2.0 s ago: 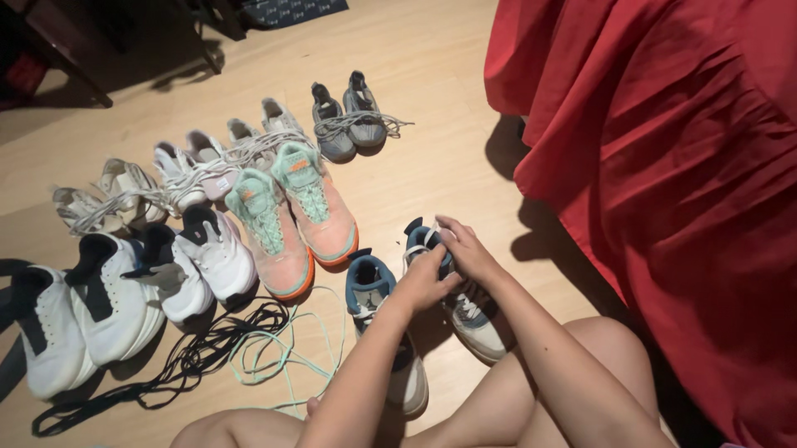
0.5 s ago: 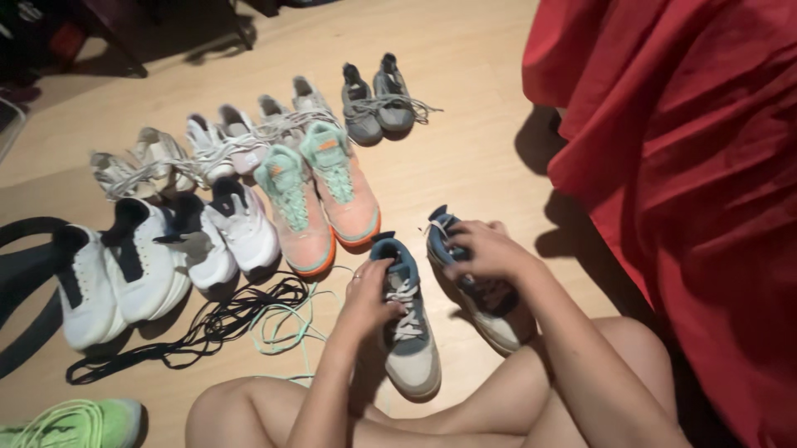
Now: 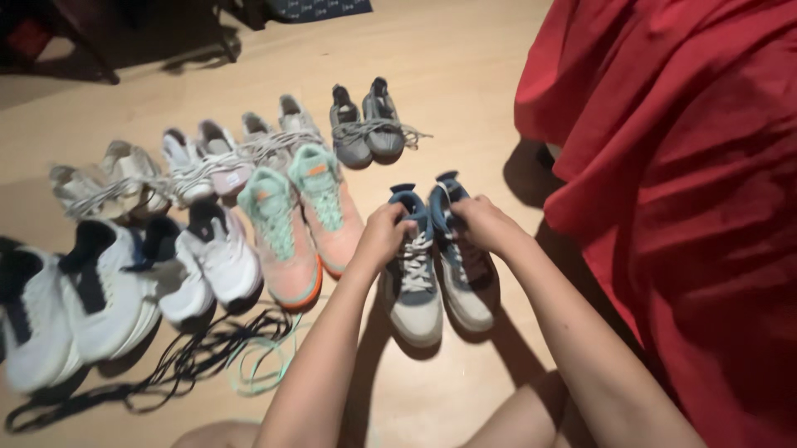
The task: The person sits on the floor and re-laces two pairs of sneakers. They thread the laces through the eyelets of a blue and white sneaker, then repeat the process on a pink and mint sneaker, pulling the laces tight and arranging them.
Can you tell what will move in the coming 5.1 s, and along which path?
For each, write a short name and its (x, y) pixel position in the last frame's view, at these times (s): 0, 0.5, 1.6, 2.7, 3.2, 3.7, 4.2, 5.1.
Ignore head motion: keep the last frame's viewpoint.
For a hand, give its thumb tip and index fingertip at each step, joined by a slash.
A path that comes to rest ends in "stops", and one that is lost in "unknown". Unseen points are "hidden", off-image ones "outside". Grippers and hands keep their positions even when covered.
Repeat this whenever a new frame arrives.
blue and white sneaker: (413, 270) (356, 210) (418, 210) stops
blue and white sneaker: (464, 259) (403, 205) (463, 203) stops
pink and mint sneaker: (280, 236) (280, 236) (257, 237) (323, 312) (301, 324) stops
pink and mint sneaker: (326, 209) (326, 209) (327, 215) (417, 295) (407, 307) (423, 322) (415, 345) (432, 319)
mint shoelace: (265, 361) (265, 361) (265, 361) (265, 361) (285, 368) (441, 382) (386, 408) (448, 405)
left hand: (409, 223)/(403, 216) (336, 166)/(330, 155) (288, 316)/(282, 293) (363, 372)/(364, 367) (380, 386)/(377, 376) (414, 311)/(410, 309) (476, 311)/(464, 305) (425, 329)/(413, 295)
right hand: (461, 233)/(451, 213) (370, 167)/(365, 142) (326, 291)/(329, 276) (434, 394)/(434, 387) (436, 405)/(447, 381) (454, 369)/(462, 313) (494, 309)/(471, 299) (510, 296)/(495, 301)

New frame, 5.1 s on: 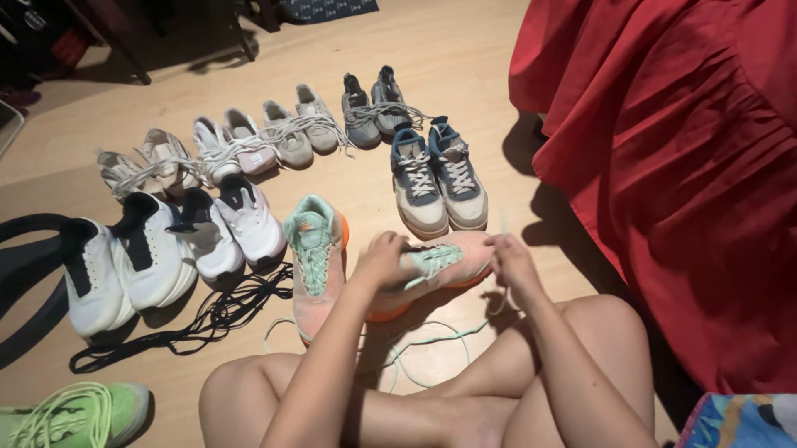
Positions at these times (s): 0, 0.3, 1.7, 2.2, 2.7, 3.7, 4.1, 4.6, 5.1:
blue and white sneaker: (418, 184) (418, 184) (418, 184) (410, 186) (404, 198) stops
blue and white sneaker: (458, 178) (458, 178) (462, 181) (456, 216) stops
pink and mint sneaker: (430, 268) (436, 279) (389, 262) (394, 271) (398, 274) (399, 279) (400, 281) (412, 286) (422, 286)
mint shoelace: (442, 333) (471, 331) (435, 333) (435, 333) (435, 333) (410, 246) (407, 248) (416, 249) (422, 250)
left hand: (420, 263)/(410, 235) (427, 298)/(421, 274) (362, 290)/(360, 276) (364, 307)/(361, 291) (371, 308)/(374, 291) (397, 252)/(395, 242) (402, 256)/(401, 246) (401, 253)/(390, 242) (409, 258)/(404, 246)
right hand: (498, 242)/(485, 248) (499, 247)/(488, 249) (445, 182)/(435, 161) (418, 171)/(422, 168) (460, 140)/(450, 144) (416, 246)/(418, 243) (417, 242)/(421, 243) (428, 254)/(431, 257) (433, 250)/(434, 248)

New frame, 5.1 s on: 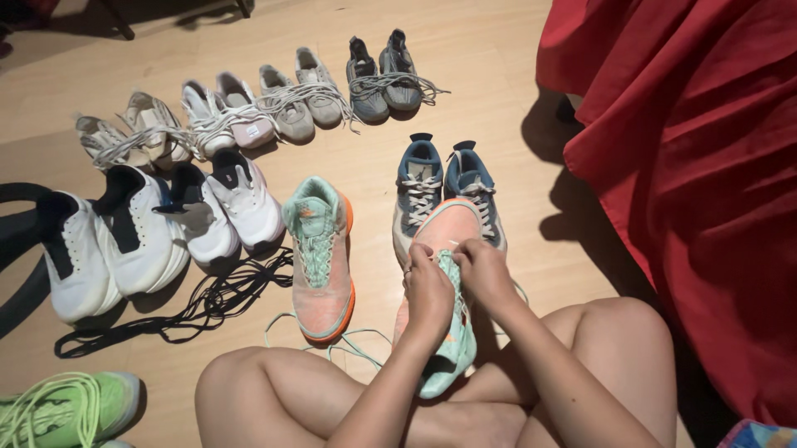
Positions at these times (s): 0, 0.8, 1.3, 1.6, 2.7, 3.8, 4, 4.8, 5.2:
pink and mint sneaker: (446, 296) (439, 296) (428, 288) (427, 289) (431, 292) (431, 292) (428, 314) (443, 337) (444, 346)
mint shoelace: (446, 255) (431, 250) (420, 244) (424, 247) (414, 250) (436, 245) (458, 241) (452, 269) (457, 281)
left hand: (432, 263)/(426, 250) (428, 254)/(432, 246) (365, 194)/(369, 185) (390, 254)/(380, 238) (324, 215)/(332, 220) (420, 217)/(416, 238) (435, 228)/(433, 240) (414, 258)/(461, 276) (378, 210)/(387, 198)
right hand: (457, 254)/(458, 252) (432, 257)/(431, 251) (436, 270)/(459, 239) (456, 248)/(454, 256) (468, 234)/(467, 248) (467, 240)/(457, 249) (456, 211)/(443, 215) (458, 228)/(439, 229) (516, 318)/(504, 313)

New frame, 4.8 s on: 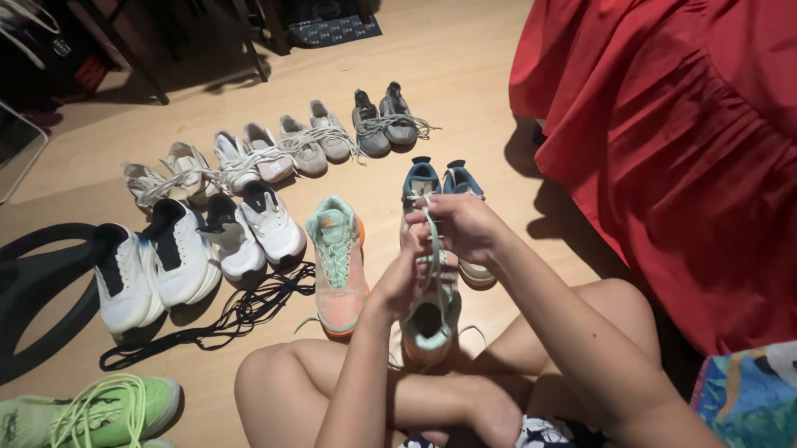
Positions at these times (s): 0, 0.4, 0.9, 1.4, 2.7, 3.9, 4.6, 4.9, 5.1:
mint shoelace: (431, 230) (434, 236) (438, 248) (446, 252) (413, 242) (394, 228) (389, 220) (412, 239) (420, 248)
left hand: (403, 232)/(442, 248) (374, 204)/(381, 195) (371, 212)/(383, 211) (440, 246)/(448, 260) (324, 221)/(335, 221) (359, 217)/(373, 229) (369, 212)/(391, 222) (354, 231)/(366, 241) (296, 252)/(294, 260)
right hand: (434, 203)/(421, 207) (478, 254)/(472, 257) (499, 218)/(496, 235) (440, 225)/(425, 250) (472, 223)/(475, 253) (426, 254)/(425, 235) (408, 237)/(402, 231) (472, 215)/(467, 210) (484, 248)/(478, 249)

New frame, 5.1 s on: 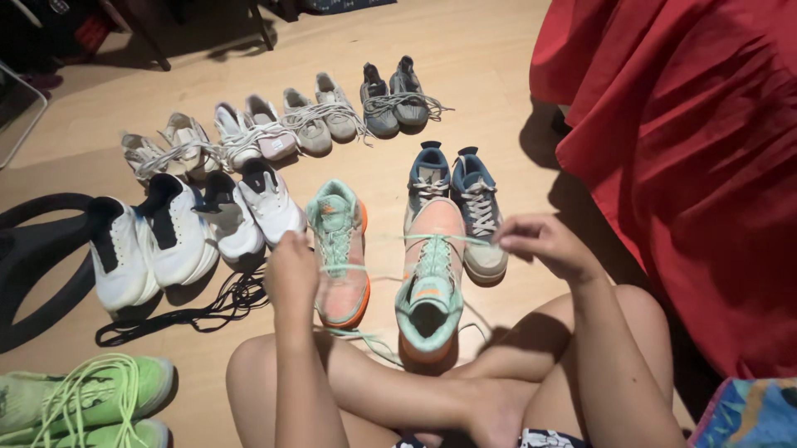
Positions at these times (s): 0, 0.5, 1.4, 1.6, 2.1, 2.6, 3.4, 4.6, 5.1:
pink and mint sneaker: (431, 280) (426, 264) (428, 265) (426, 265) (424, 268) (422, 269) (423, 270) (425, 272) (429, 273)
mint shoelace: (433, 239) (432, 232) (435, 233) (435, 231) (421, 234) (416, 236) (420, 237) (416, 238) (388, 243)
left hand: (301, 237)/(299, 244) (436, 260)/(441, 259) (421, 241)/(423, 235) (379, 232)/(382, 230) (408, 242)/(405, 240) (415, 247)/(409, 238) (412, 241)/(414, 237) (405, 240)/(409, 233) (267, 252)/(266, 254)
right hand: (504, 244)/(497, 244) (505, 236)/(499, 229) (453, 248)/(447, 249) (499, 231)/(499, 230) (436, 237)/(437, 236) (425, 239)/(430, 240) (425, 239)/(427, 242) (426, 262)/(430, 235) (438, 272)/(452, 221)

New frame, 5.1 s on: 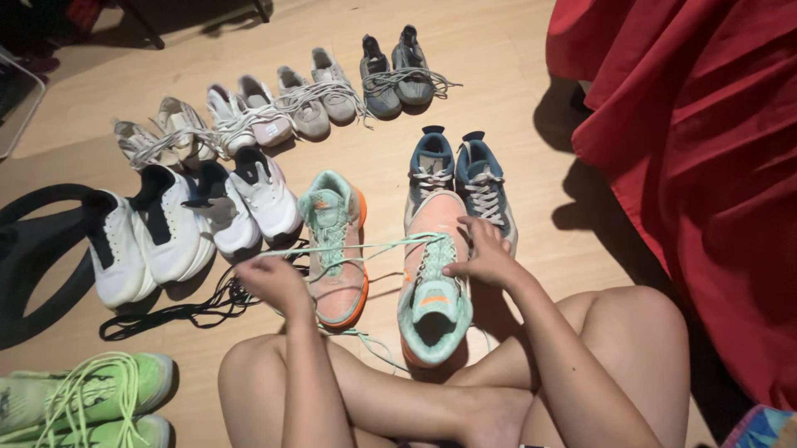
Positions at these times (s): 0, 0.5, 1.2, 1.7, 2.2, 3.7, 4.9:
mint shoelace: (392, 244) (427, 239) (438, 240) (425, 243) (433, 239) stops
left hand: (265, 257)/(265, 259) (410, 245)/(409, 236) (431, 250)/(427, 240) (412, 248)/(409, 245) (409, 245)/(406, 245) (351, 256)/(345, 256) (395, 253)/(393, 245)
right hand: (446, 276)/(460, 220) (441, 275)/(447, 227) (460, 233)/(458, 235) (441, 246)/(440, 246) (468, 233)/(467, 219) (464, 232)/(462, 221) (457, 243)/(458, 241)

